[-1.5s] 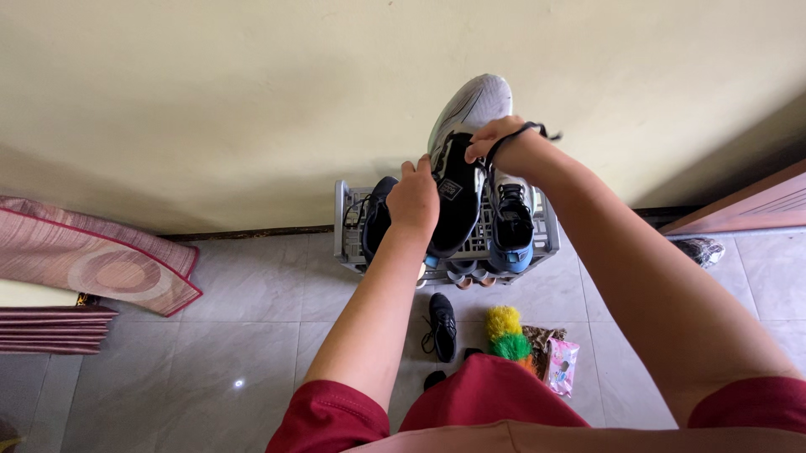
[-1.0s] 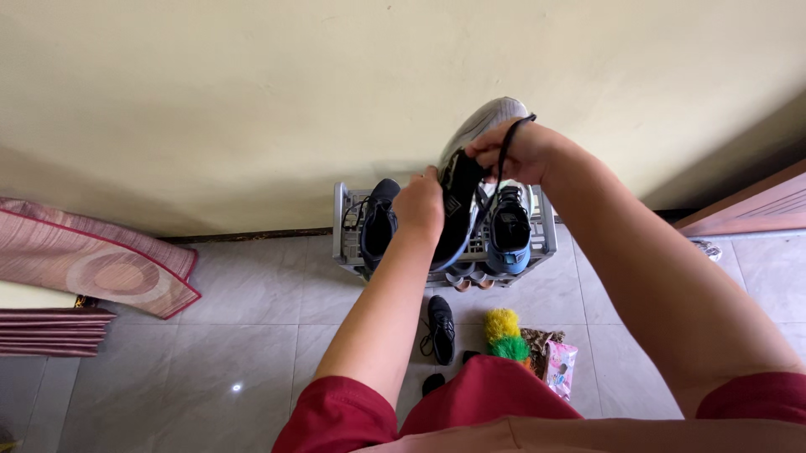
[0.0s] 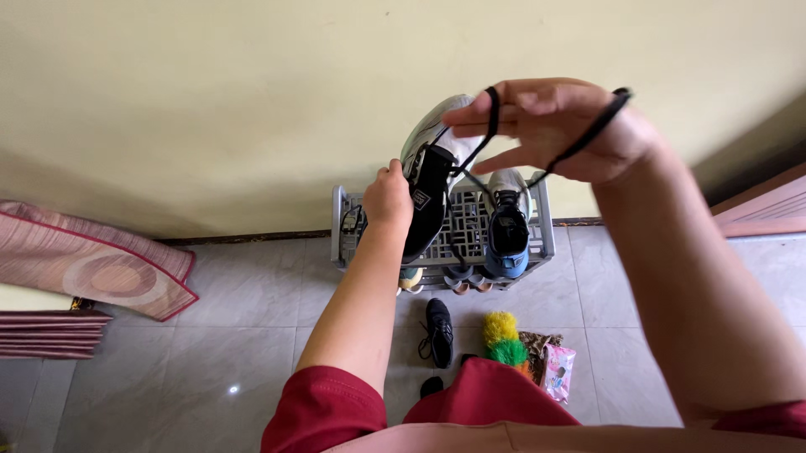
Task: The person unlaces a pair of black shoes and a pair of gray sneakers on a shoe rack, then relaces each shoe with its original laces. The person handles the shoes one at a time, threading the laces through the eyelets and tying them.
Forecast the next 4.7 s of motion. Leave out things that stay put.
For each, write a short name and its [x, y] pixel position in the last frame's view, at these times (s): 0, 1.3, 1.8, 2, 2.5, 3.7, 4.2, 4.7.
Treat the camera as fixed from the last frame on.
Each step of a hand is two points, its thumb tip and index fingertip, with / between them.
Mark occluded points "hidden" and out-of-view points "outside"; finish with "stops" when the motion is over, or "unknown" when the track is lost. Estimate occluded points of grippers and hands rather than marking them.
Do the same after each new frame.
gray sneaker with blue heel: [431, 179] [434, 177] [457, 160] [457, 165] [466, 163] [448, 177] [438, 211] [419, 240]
black shoelace: [554, 157] [496, 175] [485, 138] [481, 141] [478, 131] [521, 75] [559, 79] [614, 95]
left hand: [400, 183]/[397, 170] [406, 193]/[395, 177] [430, 180]/[421, 162] [432, 181]/[421, 165] [443, 180]/[435, 163] [416, 192]/[413, 178] [409, 210]/[408, 200] [390, 232]/[392, 226]
right hand: [523, 108]/[493, 113] [491, 196]/[491, 210] [494, 143]/[493, 133] [489, 147]/[484, 141] [485, 137]/[488, 126] [601, 20]/[594, 28] outside/[681, 21] outside/[690, 25]

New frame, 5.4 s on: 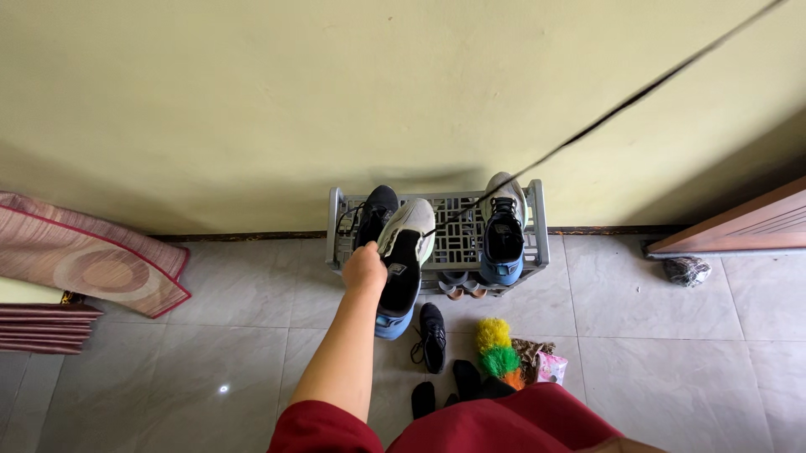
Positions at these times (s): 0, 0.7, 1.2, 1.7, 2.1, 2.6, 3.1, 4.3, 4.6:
gray sneaker with blue heel: [403, 264] [449, 199] [455, 194] [445, 222] [446, 220] [446, 220] [446, 220] [444, 226] [446, 228]
black shoelace: [611, 116] outside [573, 23] [408, 31] [398, 51] [432, 109] [443, 134] [444, 222] [437, 221]
left hand: [375, 261]/[376, 252] [423, 205]/[418, 203] [431, 197]/[424, 196] [430, 236]/[426, 232] [462, 208]/[448, 187] [429, 128]/[438, 133] [439, 143]/[441, 148] [452, 249]/[438, 227] [449, 259]/[433, 235]
right hand: [561, 90]/[570, 110] [540, 9]/[551, 29] unknown

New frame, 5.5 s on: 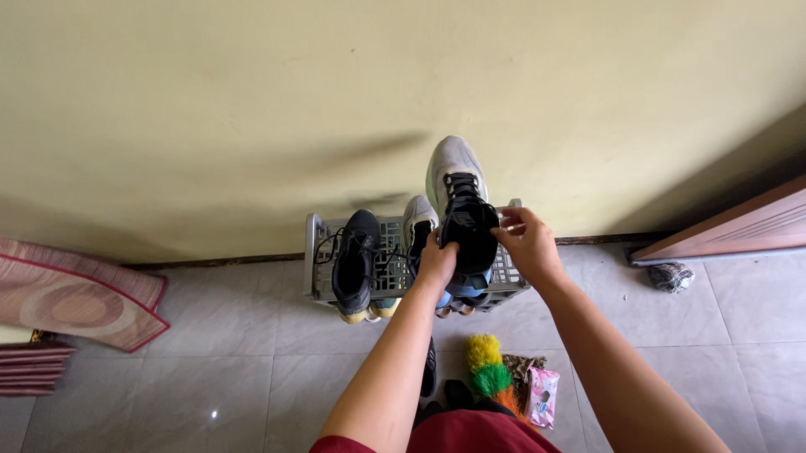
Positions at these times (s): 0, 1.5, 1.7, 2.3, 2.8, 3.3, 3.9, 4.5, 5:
gray sneaker with blue heel: [463, 216] [477, 231] [485, 222] [473, 227] [458, 225] [478, 232] [477, 221] [475, 213] [483, 212]
black shoelace: [462, 191] [480, 208] [487, 204] [479, 189] [459, 205] [475, 213] [477, 200] [477, 189] [484, 192]
left hand: [454, 245]/[440, 228] [464, 243]/[454, 239] [459, 244]/[454, 233] [453, 245]/[448, 244] [442, 244]/[437, 247] [468, 248]/[459, 245] [452, 232]/[450, 221] [458, 221]/[455, 211] [462, 220]/[460, 212]
right hand: [498, 228]/[504, 213] [486, 229]/[488, 230] [492, 224]/[494, 241] [482, 246]/[457, 248] [482, 234]/[483, 239] [495, 232]/[519, 212] [506, 237]/[503, 219] [491, 213]/[492, 198] [487, 192]/[482, 198]

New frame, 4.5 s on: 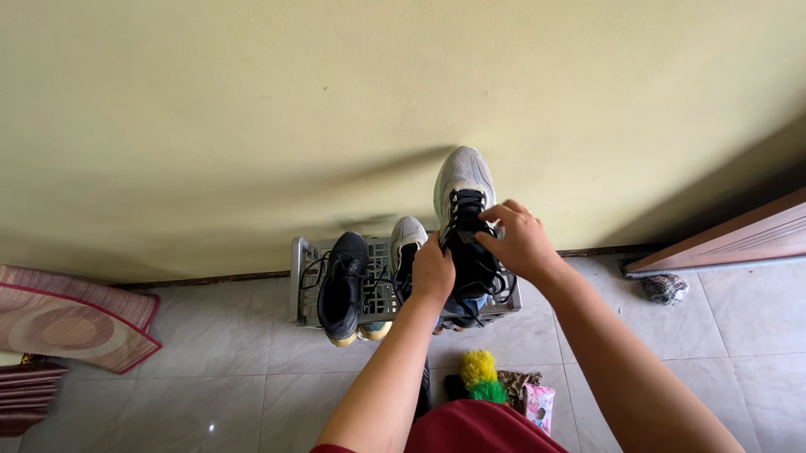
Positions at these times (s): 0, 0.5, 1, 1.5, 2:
gray sneaker with blue heel: [467, 234] [475, 233] [469, 243] [461, 227] [450, 243]
black shoelace: [467, 213] [474, 217] [468, 224] [479, 209] [514, 213]
left hand: [448, 245]/[445, 234] [453, 245]/[450, 235] [448, 256]/[445, 249] [439, 251]/[435, 246] [433, 259]/[425, 255]
right hand: [482, 239]/[483, 222] [478, 217]/[472, 223] [462, 241]/[462, 235] [501, 184]/[492, 198] [514, 172]/[504, 177]

